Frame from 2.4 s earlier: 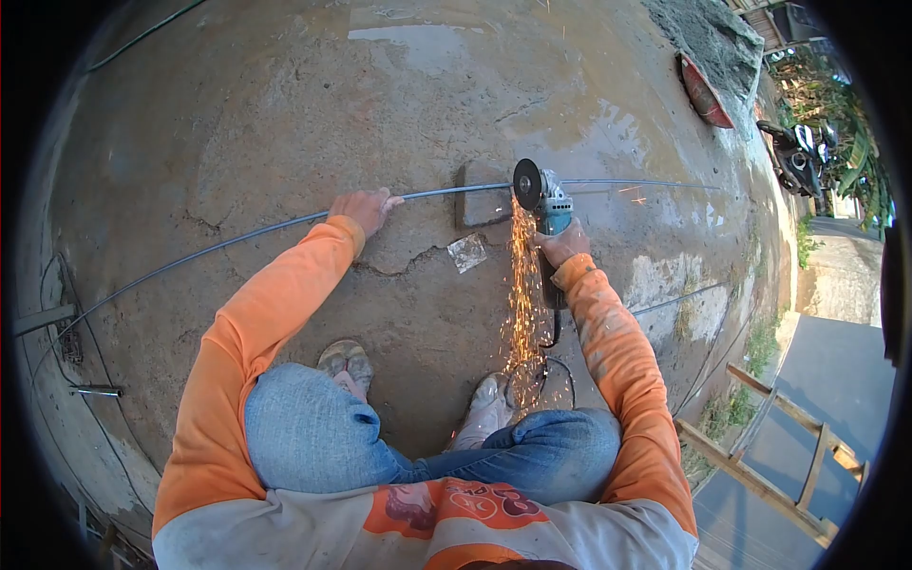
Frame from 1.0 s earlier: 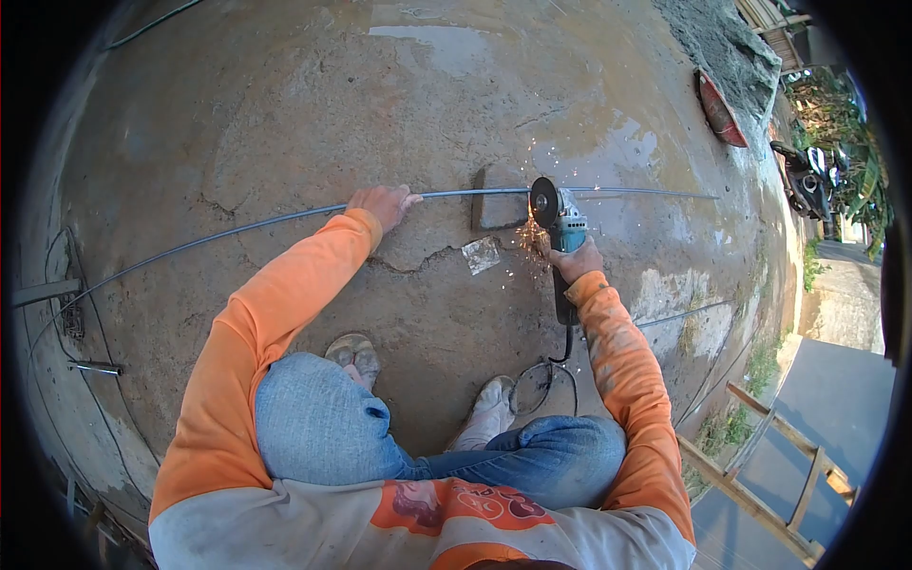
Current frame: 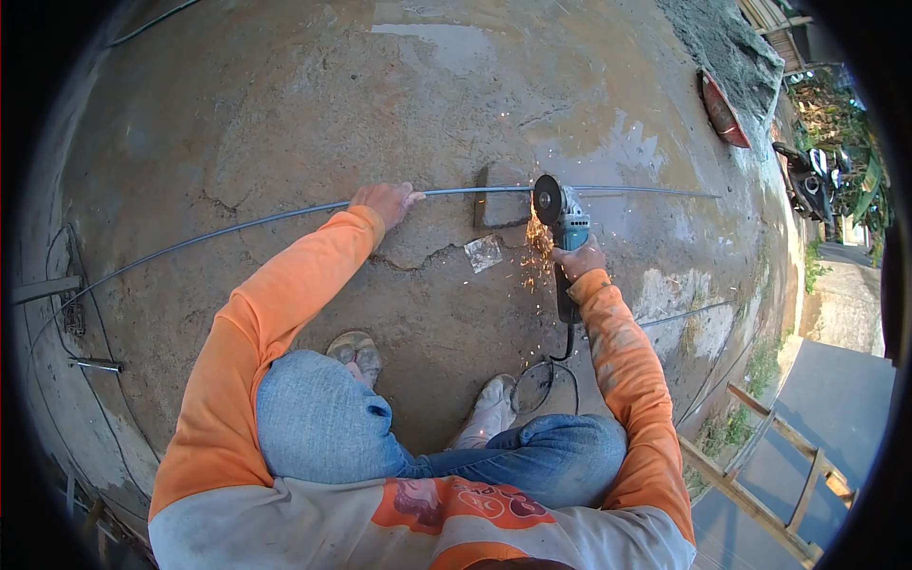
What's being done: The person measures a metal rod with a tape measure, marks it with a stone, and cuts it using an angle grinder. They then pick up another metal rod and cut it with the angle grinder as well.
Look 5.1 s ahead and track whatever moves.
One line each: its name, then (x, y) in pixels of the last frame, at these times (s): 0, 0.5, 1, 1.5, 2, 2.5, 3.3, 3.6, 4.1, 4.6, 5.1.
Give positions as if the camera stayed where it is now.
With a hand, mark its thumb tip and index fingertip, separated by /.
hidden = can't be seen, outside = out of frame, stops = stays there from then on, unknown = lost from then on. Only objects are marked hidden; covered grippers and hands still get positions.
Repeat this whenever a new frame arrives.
teal angle grinder: (571, 235) (572, 233) (608, 246) (631, 302) (624, 394) (629, 385) stops
long metal rod: (284, 215) (282, 216) (284, 219) (389, 213) (368, 208) (366, 208) (372, 210) (373, 213) (348, 218) stops
short metal rod: (636, 188) (636, 188) (636, 188) (636, 188) (636, 188) (636, 188) (636, 188) (636, 188) (636, 188) (614, 193) (667, 276)
left hand: (421, 195)/(401, 197) (420, 196)/(401, 198) (419, 196)/(401, 198) (383, 196)/(363, 196) (355, 198)/(338, 204) (352, 199)/(334, 208) (355, 201)/(340, 204) stops
right hand: (556, 251)/(582, 242) (554, 248)/(580, 238) (591, 261)/(618, 257) (633, 305)/(637, 308) (638, 392)/(628, 390) (638, 377)/(631, 382) (644, 377)/(636, 392) (645, 378)/(638, 394) (659, 305)/(659, 308) (601, 183)/(596, 195) (662, 278)/(650, 280)

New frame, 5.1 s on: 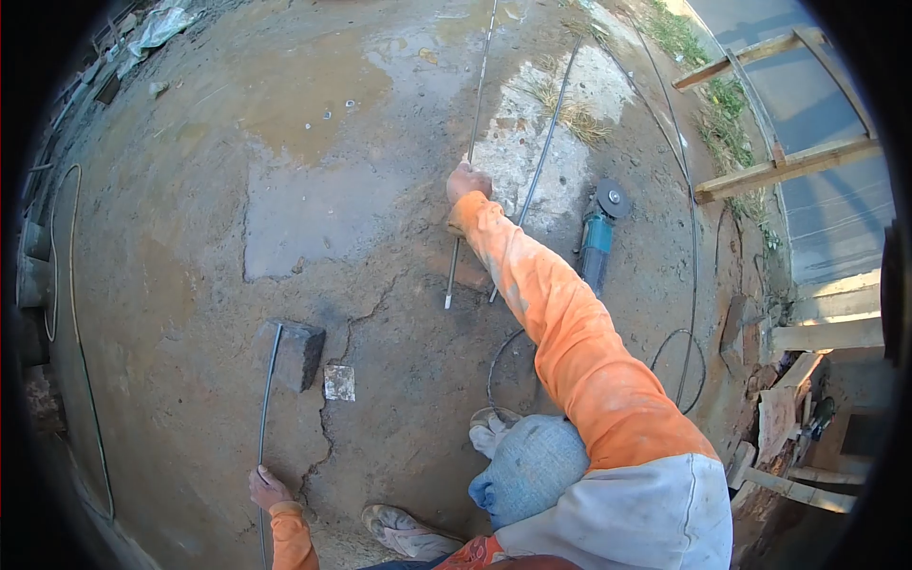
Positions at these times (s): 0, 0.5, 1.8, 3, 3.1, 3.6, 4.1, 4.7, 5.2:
long metal rod: (261, 499) (260, 475) (262, 565) (216, 457) (218, 460) (257, 547) stops
short metal rod: (472, 147) (540, 145) (522, 201) stops
gray stone block: (295, 355) (295, 355) (295, 355) (308, 348) (310, 350) (668, 452) (718, 489) (743, 506) (753, 466)
long metal rod: (693, 321) (693, 321) (693, 321) (693, 321) (693, 321) (693, 321) (693, 321) (704, 420) (694, 471)
left hand: (261, 467)/(261, 470) (260, 466)/(261, 472) (264, 485)/(257, 492) (221, 456)/(215, 463) (222, 457)/(216, 464) (394, 563)/(390, 559) (580, 536)/(567, 538) (670, 432)/(659, 438) (638, 473)/(628, 481)
right hand: (465, 162)/(465, 175) (526, 181)/(545, 179) (630, 328)/(640, 320) (285, 386)/(285, 318) (287, 390)/(287, 320) (660, 477)/(718, 438) outside/(739, 553) (746, 508)/(759, 492) (755, 472)/(769, 444)

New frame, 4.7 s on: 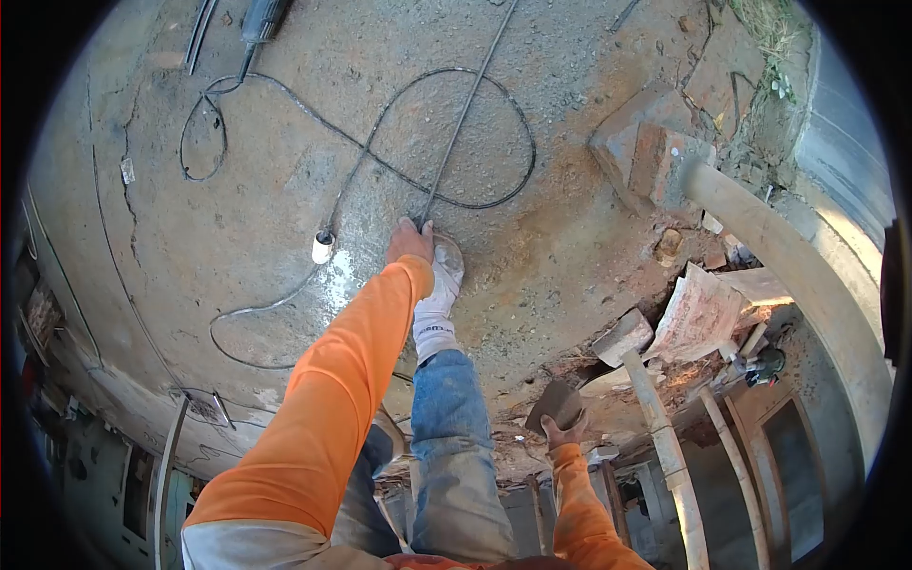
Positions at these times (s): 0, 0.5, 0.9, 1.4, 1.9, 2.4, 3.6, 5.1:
gray stone block: (556, 408) (574, 364) (260, 82) (140, 138) stops
long metal rod: (422, 228) (188, 294) (76, 357) (102, 310) (143, 266) (152, 266) (186, 227) (229, 187)
left hand: (432, 227)/(413, 228) (237, 263)/(231, 269) (116, 332)/(123, 336) (138, 308)/(144, 312) (164, 261)/(173, 267) (186, 310)/(196, 309) (138, 195)/(148, 204) (203, 325)/(194, 325)
right hand: (542, 418)/(586, 408) (550, 380)/(607, 353) (180, 162)/(191, 39) (113, 165)/(100, 125) (195, 130)/(262, 68) unknown

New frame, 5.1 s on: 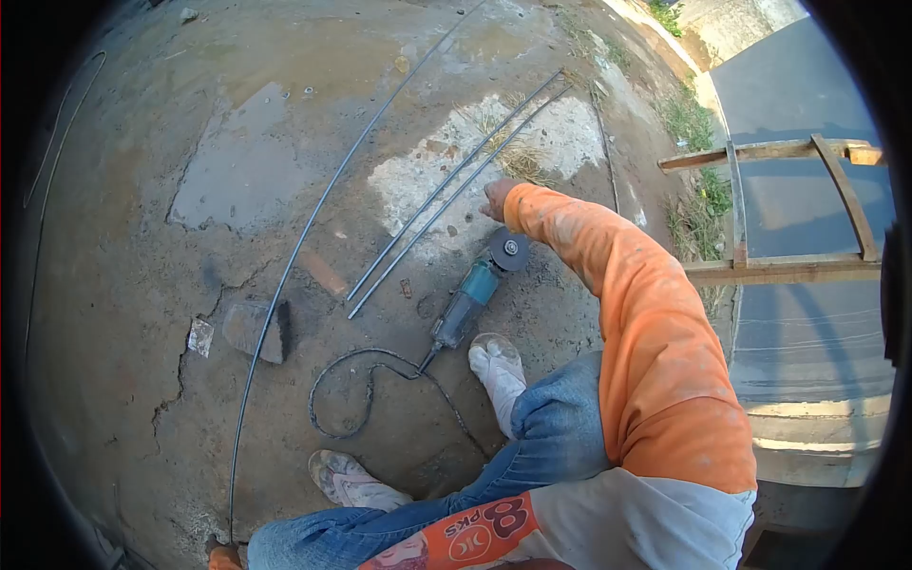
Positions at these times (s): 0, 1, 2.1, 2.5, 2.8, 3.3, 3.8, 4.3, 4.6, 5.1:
short metal rod: (453, 174) (467, 151) (448, 90) (439, 86) (421, 89) (408, 94) (399, 100) (406, 86) (414, 97) (422, 90)
gray stone block: (258, 329) (258, 329) (258, 329) (258, 329) (258, 329) (258, 329) (261, 333) (282, 261) (318, 210) (329, 192)
long metal rod: (245, 399) (249, 328) (250, 334) (251, 331) (252, 331) (282, 290) (280, 291) (291, 275) (305, 269) (324, 248)
left hand: (227, 541)/(209, 533) (286, 302)/(271, 294) (284, 301)/(273, 298) (285, 300)/(276, 296) (286, 301)/(275, 295) (246, 305)/(226, 295) (237, 298)/(223, 336) (275, 223)/(264, 237) (320, 175)/(302, 188) (329, 153)/(304, 176)
right hand: (480, 212)/(491, 200) (496, 115)/(493, 120) (438, 98)/(438, 98) (424, 97)/(424, 96) (412, 95)/(410, 97) (410, 85)/(410, 89) (405, 81)/(403, 84) (412, 71)/(409, 74) (419, 79)/(416, 82) (430, 69)/(426, 72)

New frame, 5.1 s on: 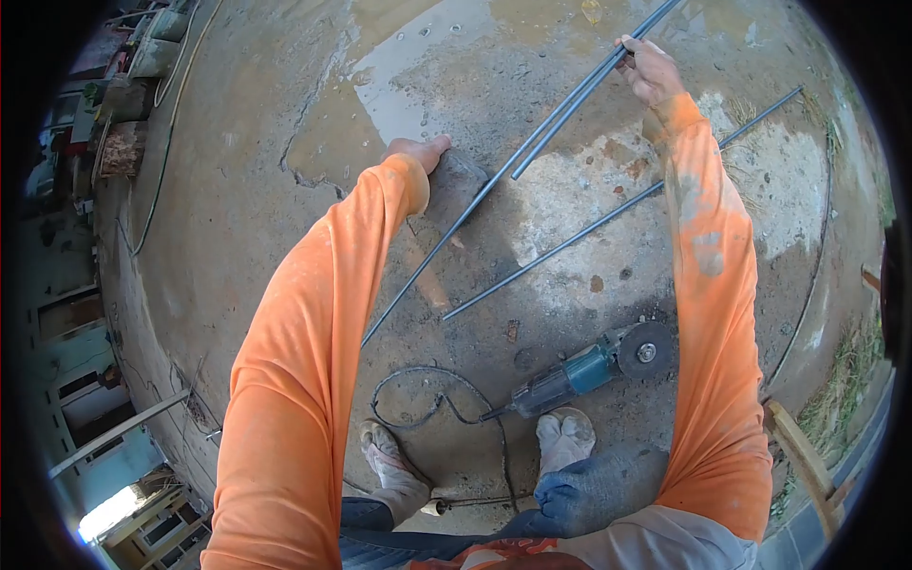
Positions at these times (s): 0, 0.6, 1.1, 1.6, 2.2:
short metal rod: (613, 61) (601, 67) (601, 78) (600, 79) (764, 151)
gray stone block: (453, 185) (496, 207) (488, 221) stops
long metal rod: (406, 288) (427, 252) (429, 258) (453, 224) (409, 289)
left hand: (452, 139)/(423, 157) (491, 151)/(460, 170) (481, 165)/(455, 186) (464, 171)/(426, 173) (545, 421)/(534, 382)
right hand: (624, 35)/(618, 37) (613, 46)/(608, 46) (614, 52)/(611, 51) (616, 53)/(612, 53) (764, 151)/(756, 148)

